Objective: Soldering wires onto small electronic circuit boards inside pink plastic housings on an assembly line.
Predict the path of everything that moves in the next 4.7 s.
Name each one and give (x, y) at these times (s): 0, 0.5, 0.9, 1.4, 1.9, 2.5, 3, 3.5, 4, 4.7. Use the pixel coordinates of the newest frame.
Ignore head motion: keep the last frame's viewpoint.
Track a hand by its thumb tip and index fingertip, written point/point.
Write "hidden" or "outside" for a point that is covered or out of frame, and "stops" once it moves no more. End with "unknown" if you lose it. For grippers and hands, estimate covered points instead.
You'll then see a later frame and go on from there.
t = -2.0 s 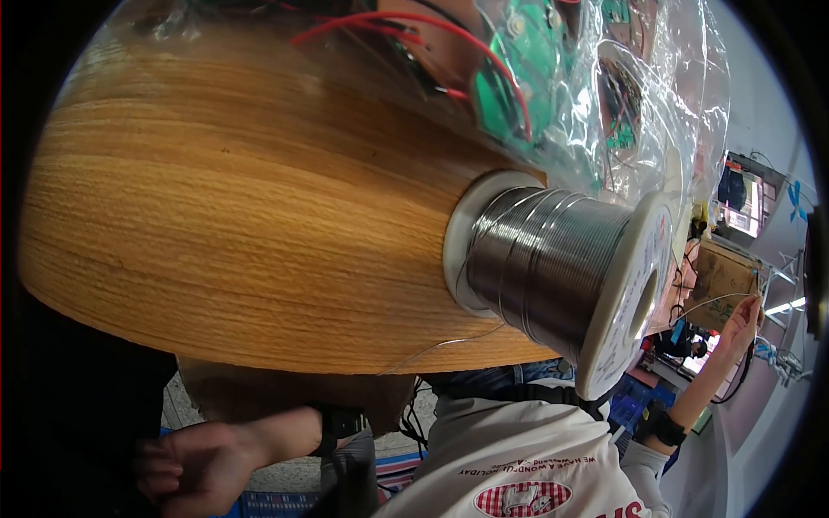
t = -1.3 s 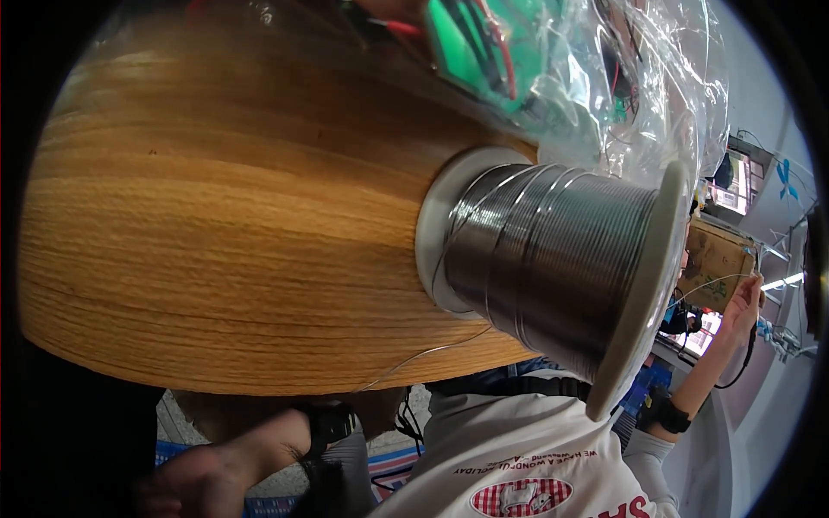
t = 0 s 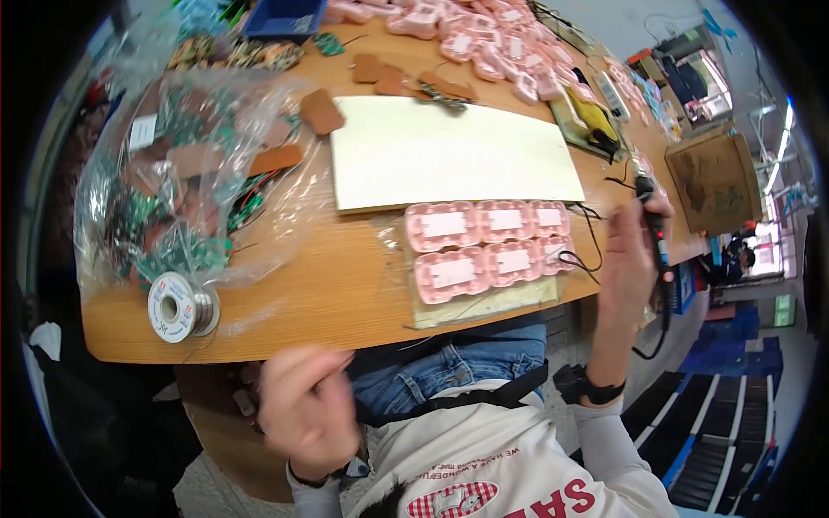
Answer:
black soldering iron: (654, 233) (653, 264) (667, 255) (610, 250) (603, 250) (599, 248) (600, 247) (601, 249) (602, 248) (613, 261)
strand of solder wire: (638, 228) (617, 287) (589, 254) (556, 219) (551, 221) (552, 219) (551, 220) (551, 221) (552, 220) hidden
left hand: (338, 380)/(328, 348) (596, 295)/(596, 289) (543, 228)/(542, 223) (551, 228)/(550, 221) (541, 229)/(545, 221) (542, 228)/(547, 220) (541, 230)/(546, 221) (541, 231)/(546, 222) (542, 228)/(547, 220) (551, 250)/(558, 238)
right hand: (627, 209)/(651, 205) (630, 282)/(650, 277) (675, 264)/(672, 255) (618, 252)/(621, 250) (612, 251)/(615, 252) (610, 247)/(612, 248) (611, 247)/(614, 247) (613, 250)/(614, 249) (609, 249)/(614, 246) (622, 264)/(626, 262)

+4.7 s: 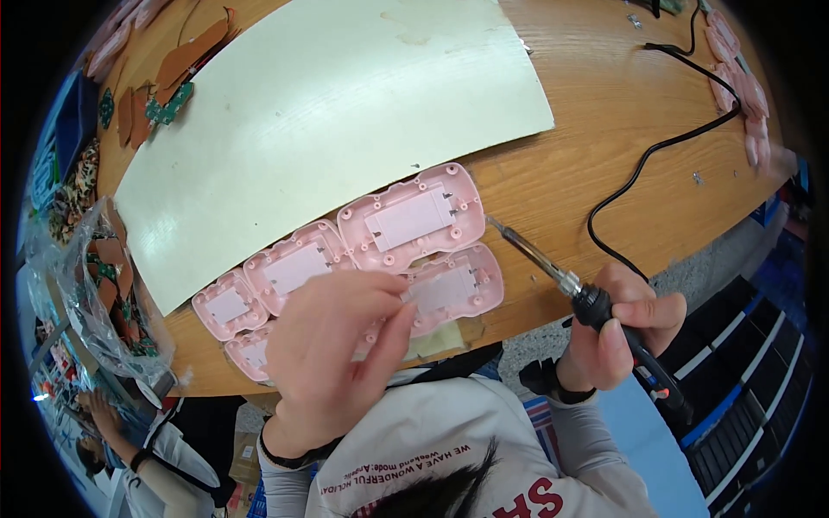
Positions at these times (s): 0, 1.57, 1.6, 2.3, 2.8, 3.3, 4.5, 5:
black soldering iron: (593, 307) (719, 185) (722, 185) (719, 144) (708, 144) (697, 135) (705, 301) (676, 137)
green and brown circuit board with wires: (192, 53) (192, 53) (192, 53) (192, 53) (192, 53) (192, 53) (209, 450) (362, 392)
left hand: (401, 305)/(392, 302) (544, 341)/(554, 327) (546, 342)/(558, 328) (58, 341)/(66, 336) unknown
right hand: (606, 329)/(628, 314) (713, 185)/(704, 177) (713, 190)/(704, 182) (720, 153)/(705, 145) (707, 149)/(691, 146) (695, 148)/(684, 144) (537, 380)/(654, 338) (465, 269)/(605, 240)

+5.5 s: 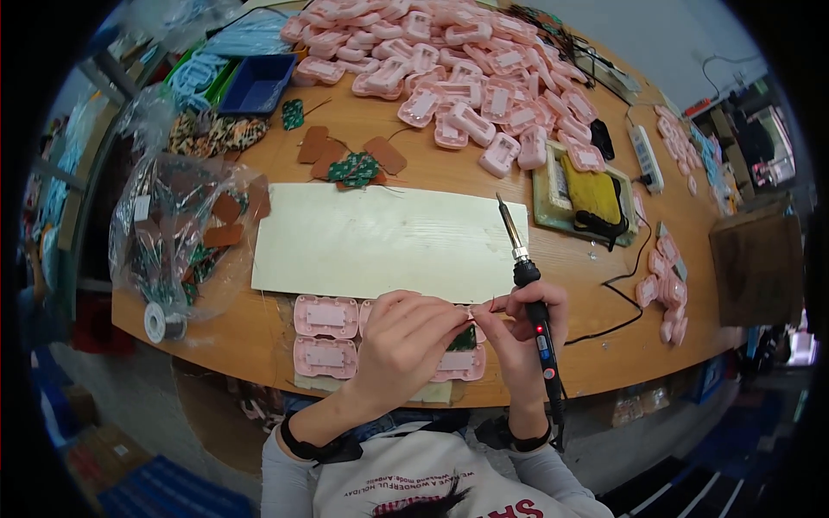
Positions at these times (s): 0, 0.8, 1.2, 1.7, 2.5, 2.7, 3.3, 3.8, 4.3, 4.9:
black soldering iron: (527, 275) (429, 342) (476, 355) (464, 343) (458, 356) (452, 348) (468, 359) (449, 370) (418, 357) (411, 355)
green and brown circuit board with wires: (460, 337) (371, 409) (396, 400) (379, 397) (367, 395) (363, 386) (318, 377) (285, 369) (296, 327) (301, 327)
left hand: (456, 329)/(458, 315) (383, 391)/(387, 389) (407, 385)/(409, 381) (399, 385)/(402, 377) (391, 389)/(392, 387) (390, 386)/(393, 379) (320, 356)/(316, 352) (313, 355)/(309, 349) (327, 332)/(327, 327) (330, 327)/(329, 321)
right hand: (475, 318)/(515, 295) (391, 385)/(428, 358) (424, 381)/(464, 372) (417, 378)/(453, 360) (409, 383)/(444, 375) (402, 374)/(437, 369) (456, 389)/(458, 379) (453, 386)/(475, 368) (422, 369)/(444, 356) (415, 369)/(431, 347)

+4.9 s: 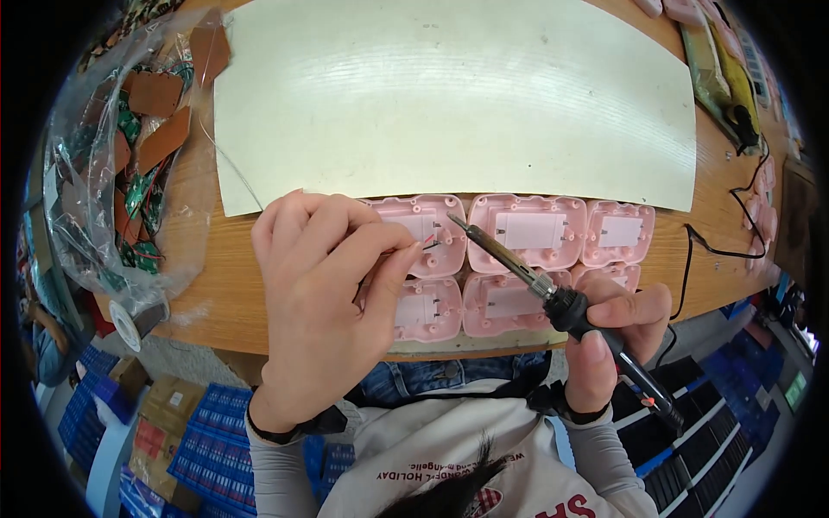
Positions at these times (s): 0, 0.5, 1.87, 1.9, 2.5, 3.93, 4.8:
green and brown circuit board with wires: (337, 264) (344, 259) (361, 257) (360, 258) (364, 257) hidden hidden
left hand: (397, 256)/(396, 250) (390, 248)/(389, 238) (390, 243)/(383, 233) (390, 243)/(383, 233) (394, 237)/(385, 228) (389, 237)/(382, 226) (396, 235)/(385, 225)

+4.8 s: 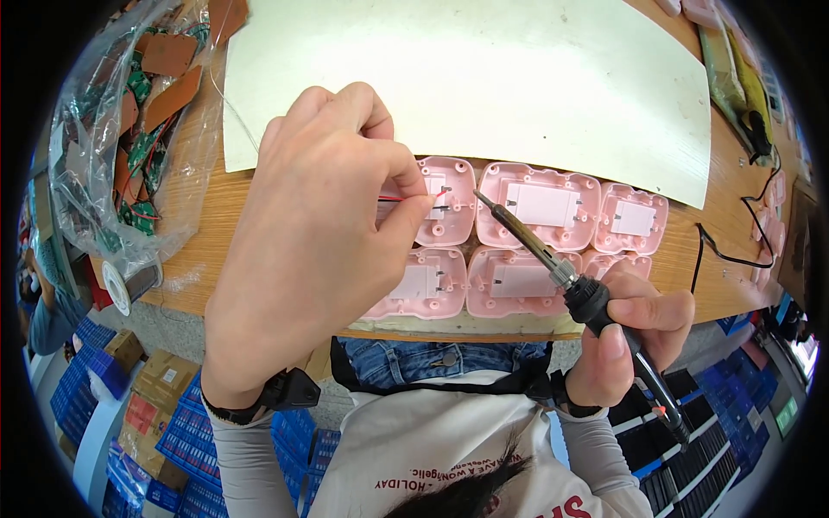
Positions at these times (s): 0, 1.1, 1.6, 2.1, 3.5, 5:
black soldering iron: (588, 300) (588, 312) (582, 312) (576, 312) (554, 305) (733, 279)
green and brown circuit board with wires: hidden (280, 195) (309, 205) (307, 201) (336, 214) hidden
left hand: (402, 200)/(391, 187) (404, 223)/(426, 191) (414, 211)/(416, 195) (386, 240)/(407, 222) (390, 233)/(412, 212) (402, 226)/(406, 198)

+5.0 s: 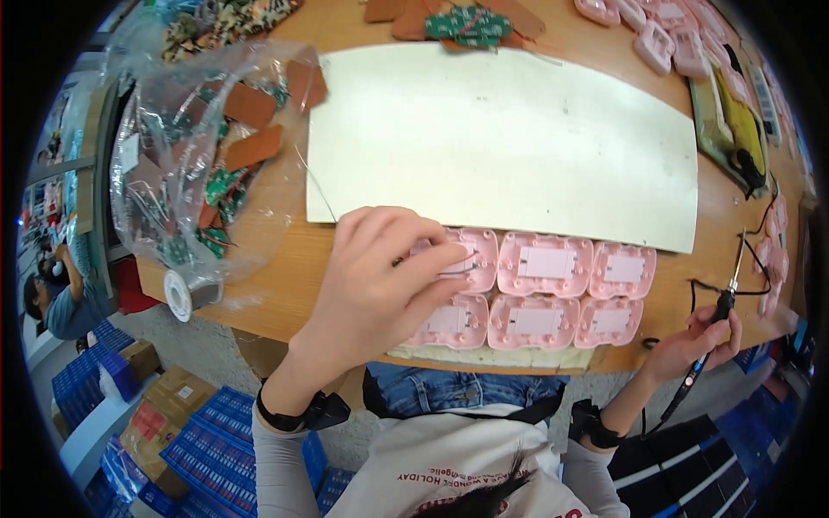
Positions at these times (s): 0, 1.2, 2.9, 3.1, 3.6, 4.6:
black soldering iron: (723, 308) (709, 286) (696, 339) (629, 371) (565, 372) (544, 376)
green and brown circuit board with wires: (453, 26) (485, 18) (376, 291) (355, 299) (355, 297) hidden
left hand: (440, 276)/(444, 255) (483, 10)/outside (371, 271)/(374, 251) (420, 326)/(420, 317) (433, 325)/(439, 314) unknown
right hand: (725, 327)/(728, 316) (710, 303)/(714, 288) (706, 363)/(708, 346) (638, 401)/(642, 378) (563, 397)/(586, 372) (549, 396)/(563, 377)

